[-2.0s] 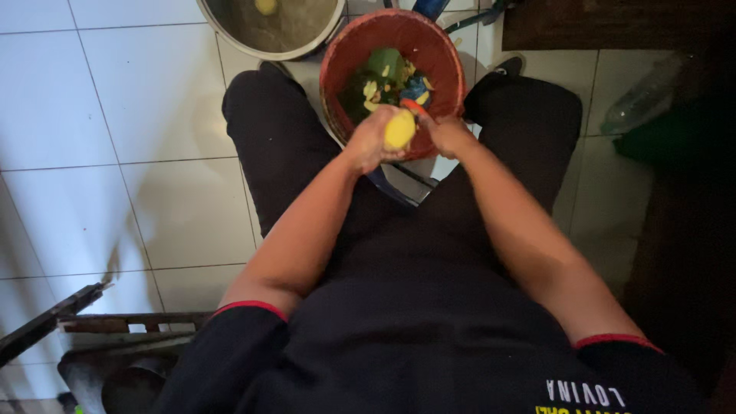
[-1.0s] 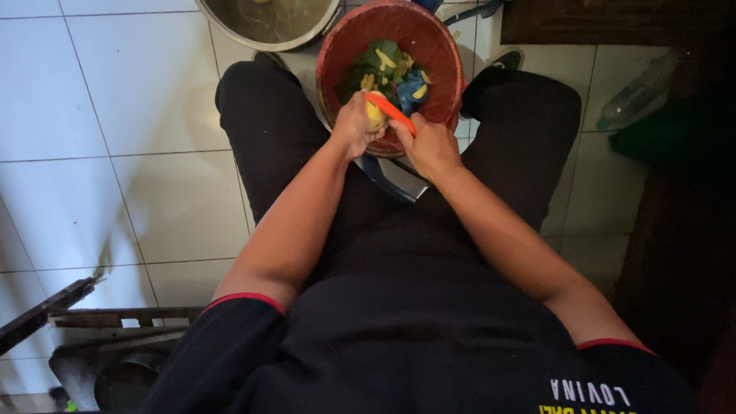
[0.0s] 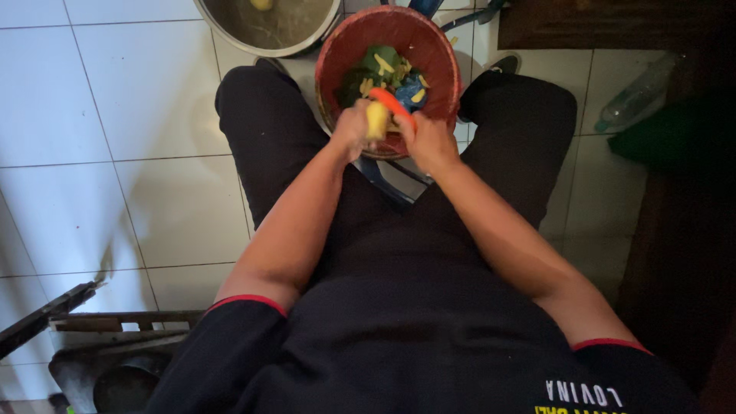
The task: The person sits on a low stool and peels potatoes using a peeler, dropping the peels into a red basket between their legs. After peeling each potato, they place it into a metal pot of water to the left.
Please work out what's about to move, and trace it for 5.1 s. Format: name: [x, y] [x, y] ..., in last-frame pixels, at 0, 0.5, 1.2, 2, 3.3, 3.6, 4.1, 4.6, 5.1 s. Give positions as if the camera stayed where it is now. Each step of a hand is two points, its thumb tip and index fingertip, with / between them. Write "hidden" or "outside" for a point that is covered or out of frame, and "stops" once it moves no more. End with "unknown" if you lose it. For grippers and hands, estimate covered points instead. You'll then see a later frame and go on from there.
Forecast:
orange vegetable peeler: [392, 105] [385, 116] [384, 117] [381, 120] [385, 113] [415, 100] [389, 115] [416, 88] [399, 114]
potato: [376, 122] [369, 110] [368, 113] [367, 114] [370, 120] [396, 133] [372, 108] [381, 104] [384, 113]
left hand: [369, 100]/[385, 116] [357, 86]/[376, 103] [354, 83]/[374, 98] [353, 88]/[373, 99] [356, 91]/[375, 102] [384, 106]/[401, 118] [355, 92]/[376, 100] [366, 87]/[392, 97] [402, 131]/[389, 98]
right hand: [402, 117]/[413, 130] [392, 126]/[407, 138] [393, 129]/[409, 137] [391, 133]/[408, 137] [391, 126]/[409, 132] [416, 110]/[424, 128] [398, 128]/[414, 135] [429, 101]/[424, 127] [417, 129]/[428, 137]

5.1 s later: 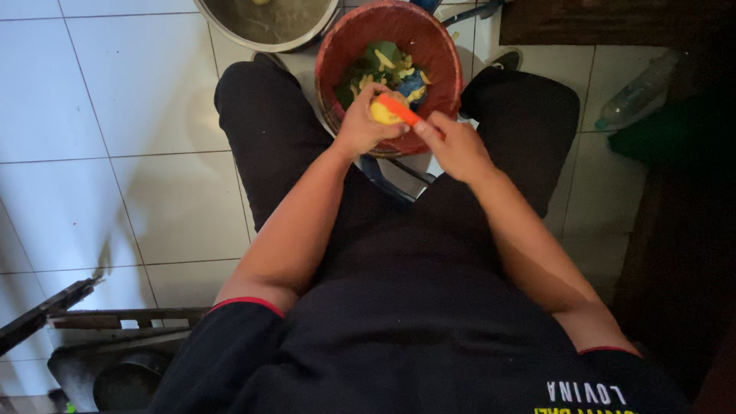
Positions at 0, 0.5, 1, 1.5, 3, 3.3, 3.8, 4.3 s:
orange vegetable peeler: [401, 112] [407, 97] [404, 98] [411, 95] [397, 99] [417, 80] [396, 116] [422, 91]
potato: [385, 110] [392, 119] [388, 108] [399, 121] [383, 104] [390, 102] [381, 110] [387, 110]
right hand: [419, 127]/[430, 135] [419, 110]/[434, 124] [417, 117]/[426, 132] [419, 104]/[433, 121] [405, 110]/[417, 126] [429, 93]/[435, 112] [400, 125]/[422, 133] [426, 99]/[427, 126]

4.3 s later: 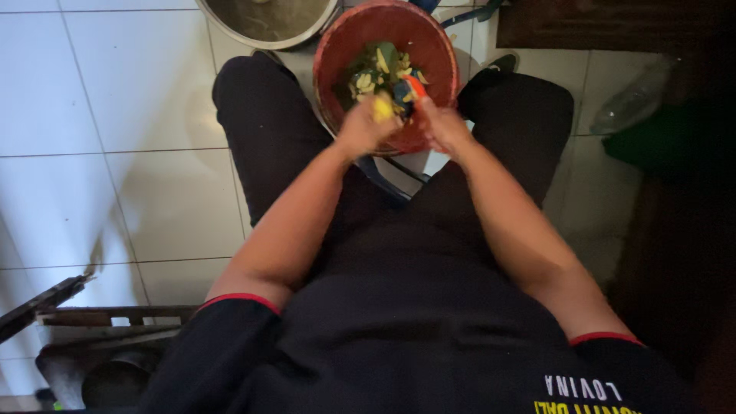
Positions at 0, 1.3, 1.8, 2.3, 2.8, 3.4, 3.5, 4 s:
orange vegetable peeler: [416, 90] [390, 110] [395, 101] [400, 112] [420, 92] [382, 113] [387, 109] [399, 93]
potato: [382, 108] [372, 113] [382, 121] [379, 112] [385, 110] [366, 106] [370, 112] [367, 105]
left hand: [398, 122]/[387, 104] [358, 82]/[376, 92] [370, 95]/[387, 108] [396, 130]/[388, 105] [401, 132]/[395, 100] [353, 87]/[372, 96] [356, 89]/[377, 99] [354, 81]/[375, 96]
right hand: [420, 98]/[420, 125] [397, 123]/[406, 125] [404, 113]/[420, 125] [406, 122]/[420, 130] [426, 101]/[434, 120] [389, 128]/[408, 128] [392, 122]/[409, 126] [409, 116]/[413, 123]

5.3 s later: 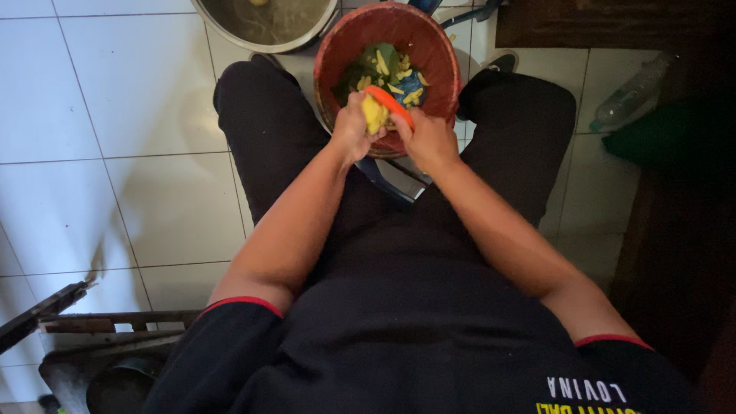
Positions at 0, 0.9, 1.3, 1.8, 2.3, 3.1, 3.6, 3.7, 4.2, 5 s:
orange vegetable peeler: [391, 105] [383, 111] [422, 90] [393, 111] [407, 91] [410, 90] [398, 111] [390, 108] [419, 94] [396, 105]
potato: [374, 114] [367, 110] [398, 120] [378, 114] [374, 103] [384, 112] [375, 108] [376, 111] [393, 126] [378, 112]
left hand: [359, 91]/[377, 99] [352, 87]/[372, 95] [383, 98]/[402, 103] [361, 90]/[370, 97] [359, 80]/[381, 93] [369, 88]/[386, 100] [361, 80]/[380, 95] [361, 83]/[381, 96] [387, 100]/[399, 110] [391, 130]/[386, 103]
right hand: [394, 118]/[408, 124] [392, 124]/[405, 127] [428, 99]/[430, 119] [400, 123]/[414, 129] [417, 112]/[423, 126] [420, 107]/[425, 126] [403, 120]/[417, 124] [398, 121]/[412, 123] [425, 104]/[432, 125] [399, 113]/[407, 125]

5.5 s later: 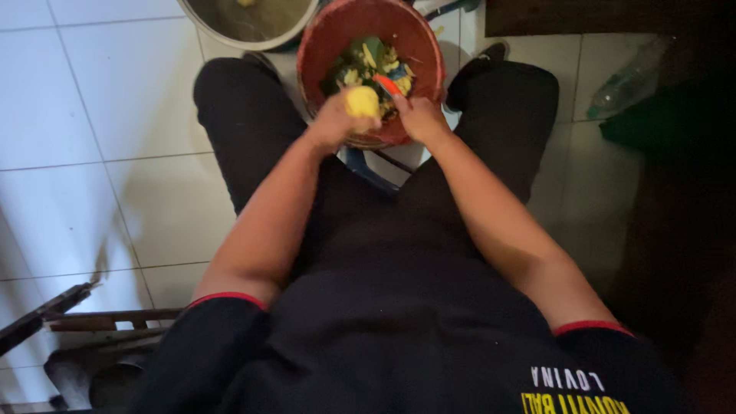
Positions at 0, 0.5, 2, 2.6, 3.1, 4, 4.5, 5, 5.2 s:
orange vegetable peeler: [389, 87] [383, 96] [368, 150] [349, 108] [357, 101] [386, 65] [360, 105] [370, 88] [386, 93]
potato: [362, 103] [354, 99] [292, 42] hidden hidden [295, 4] stops
potato: hidden hidden hidden hidden hidden [346, 90] [346, 99] [356, 106] [374, 111]
left hand: [380, 125]/[375, 100] [368, 116]/[367, 82] [287, 18]/[279, 8] outside outside [332, 75]/[344, 71] [326, 84]/[345, 87] [343, 82]/[357, 88] [357, 88]/[371, 93]
right hand: [399, 97]/[408, 115] [393, 111]/[400, 115] [382, 155]/[378, 175] [359, 117]/[360, 141] [367, 110]/[367, 131] [397, 88]/[398, 105] [367, 118]/[389, 121] [376, 99]/[390, 115] [390, 95]/[402, 117]

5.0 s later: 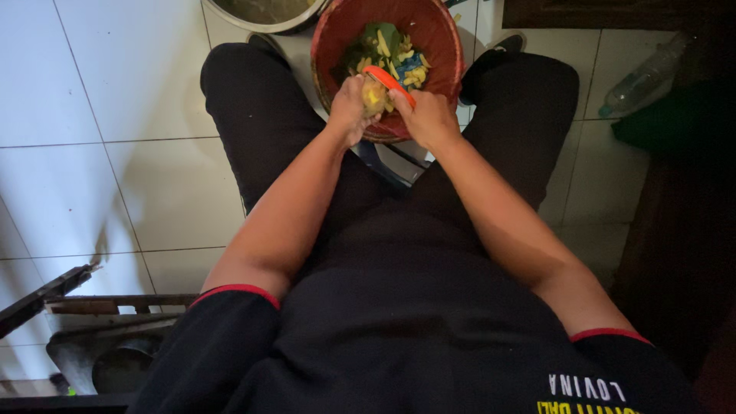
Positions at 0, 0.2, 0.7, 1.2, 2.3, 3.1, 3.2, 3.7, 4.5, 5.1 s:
orange vegetable peeler: [389, 83] [403, 88] [375, 97] [391, 76] [379, 91] [401, 75] [384, 83] [394, 83] [396, 89] [376, 100]
potato: [371, 100] [391, 106] [361, 88] [384, 97] [364, 95] [362, 89] [360, 95] [379, 107] [388, 108] [359, 92]
left hand: [359, 75]/[373, 81] [374, 82]/[387, 87] [344, 69]/[364, 78] [374, 78]/[390, 91] [348, 71]/[367, 78] [347, 72]/[365, 77] [346, 68]/[364, 77] [370, 84]/[385, 93] [376, 84]/[384, 90] [339, 68]/[363, 75]
right hand: [396, 94]/[407, 111] [407, 90]/[418, 112] [382, 113]/[401, 117] [403, 87]/[415, 103] [383, 105]/[402, 104] [403, 92]/[410, 107] [394, 103]/[403, 111] [403, 96]/[413, 112] [405, 92]/[412, 110] [384, 114]/[402, 115]

